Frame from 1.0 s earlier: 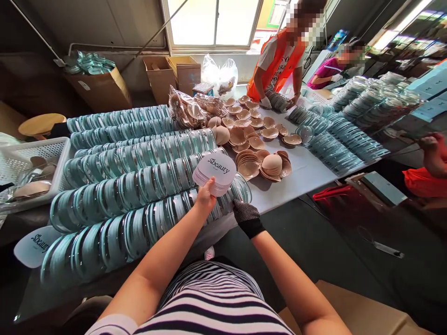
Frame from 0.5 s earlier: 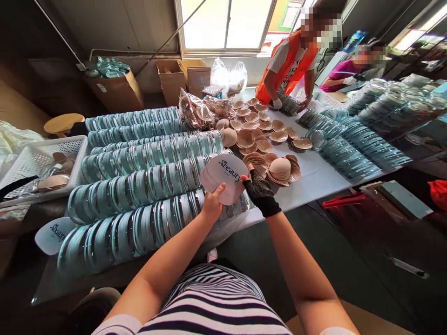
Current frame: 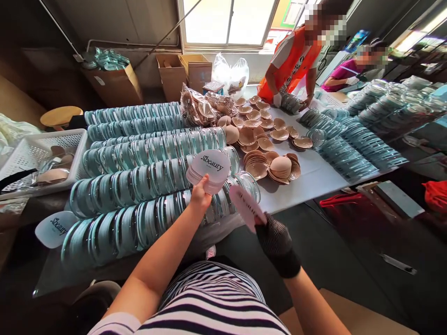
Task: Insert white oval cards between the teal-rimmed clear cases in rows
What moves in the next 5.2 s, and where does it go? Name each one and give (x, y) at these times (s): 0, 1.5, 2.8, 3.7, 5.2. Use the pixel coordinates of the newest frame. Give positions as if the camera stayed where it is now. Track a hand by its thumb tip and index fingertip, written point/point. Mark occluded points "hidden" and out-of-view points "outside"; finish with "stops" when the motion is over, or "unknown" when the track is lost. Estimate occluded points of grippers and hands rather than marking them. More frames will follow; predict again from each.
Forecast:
stack of white oval cards: (209, 170) (209, 172) (207, 180) (192, 176) (194, 177)
white oval card: (246, 206) (228, 204) hidden hidden hidden
white oval card: hidden hidden (213, 173) (217, 227) hidden
left hand: (208, 176)/(206, 170) (209, 177)/(205, 170) (210, 183)/(202, 174) (191, 182)/(188, 176) (194, 183)/(187, 175)
right hand: (257, 215)/(254, 212) (233, 209)/(234, 210) (228, 178)/(230, 166) (227, 241)/(223, 230) (212, 200)/(213, 204)

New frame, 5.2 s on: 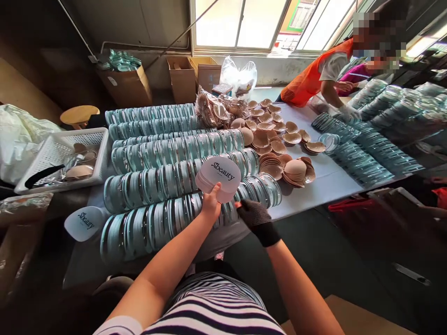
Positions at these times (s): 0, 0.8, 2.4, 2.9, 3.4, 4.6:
stack of white oval cards: (219, 178) (196, 180) (198, 181) (170, 202) (176, 191) (170, 203)
white oval card: hidden hidden hidden (200, 201) (208, 218) hidden
left hand: (220, 183)/(211, 175) (196, 184)/(193, 179) (199, 187)/(193, 180) (181, 208)/(179, 197) (175, 197)/(172, 188) (172, 206)/(168, 194)
right hand: (237, 200)/(237, 205) (247, 238)/(244, 230) (229, 191)/(229, 181) (207, 216)/(210, 209) (211, 231)/(214, 224) (195, 200)/(201, 183)

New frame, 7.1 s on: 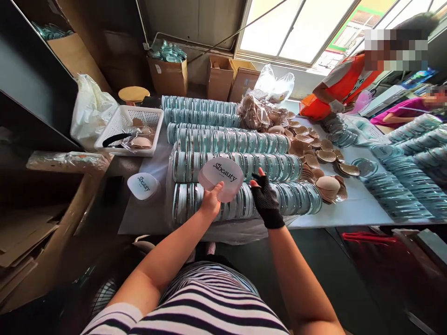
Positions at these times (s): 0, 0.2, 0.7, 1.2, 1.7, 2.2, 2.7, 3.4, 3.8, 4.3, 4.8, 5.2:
stack of white oval cards: (221, 178) (214, 181) (201, 174) (200, 173) (200, 174) (202, 175) (195, 180) (185, 173) stops
white oval card: hidden (224, 179) (227, 235) (218, 208) (218, 208) hidden hidden hidden hidden hidden hidden hidden
white oval card: hidden hidden hidden hidden hidden hidden (208, 180) (202, 209) (202, 212) (203, 206) hidden hidden
left hand: (222, 182)/(215, 174) (225, 185)/(220, 178) (203, 176)/(196, 170) (202, 177)/(198, 172) (201, 176)/(198, 172) (203, 177)/(197, 171) (209, 189)/(205, 182) (186, 176)/(182, 170) stops

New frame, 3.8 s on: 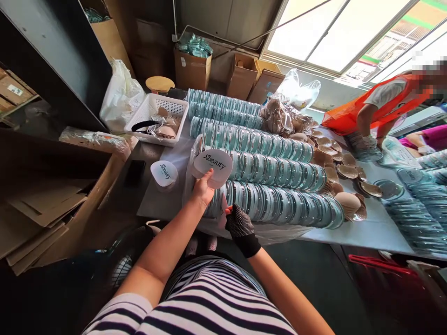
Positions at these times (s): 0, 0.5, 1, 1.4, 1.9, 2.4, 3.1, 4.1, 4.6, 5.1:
stack of white oval cards: (212, 167) (213, 167) (211, 168) (211, 167) (207, 181) (162, 167) (164, 172) stops
white oval card: hidden hidden hidden hidden (219, 178) (247, 194) (209, 202) (207, 199) hidden hidden
left hand: (213, 169)/(208, 163) (213, 170)/(208, 164) (211, 170)/(208, 165) (212, 170)/(207, 165) (221, 185)/(215, 179) (165, 169)/(153, 164) (198, 189)/(200, 182) stops
right hand: (228, 209)/(226, 212) (225, 209)/(223, 211) (221, 205)/(219, 201) (217, 209)/(215, 214) (231, 194)/(232, 180) (251, 206)/(252, 206) (208, 216)/(209, 198) (208, 202)/(208, 202) (202, 206)/(202, 208) (202, 207)/(200, 210)

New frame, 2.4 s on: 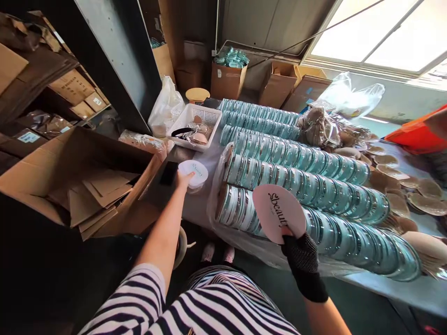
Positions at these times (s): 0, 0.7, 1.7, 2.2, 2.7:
white oval card: (279, 213) (234, 213) (232, 209) hidden hidden
left hand: (196, 174)/(186, 168) (225, 199)/(227, 191) stops
right hand: (283, 228)/(283, 228) (232, 227)/(235, 209) (234, 213)/(232, 213) (227, 216)/(226, 218) (227, 217)/(224, 220)

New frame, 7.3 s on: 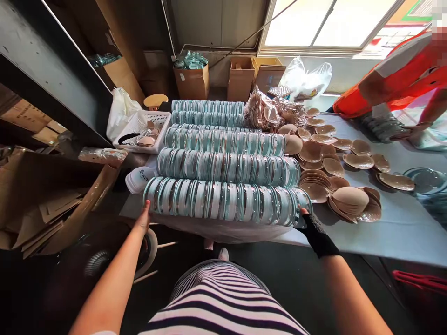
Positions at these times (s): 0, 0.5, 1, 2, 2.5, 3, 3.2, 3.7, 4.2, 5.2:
row of teal-rimmed clear cases: (226, 202) (230, 199) (235, 196) stops

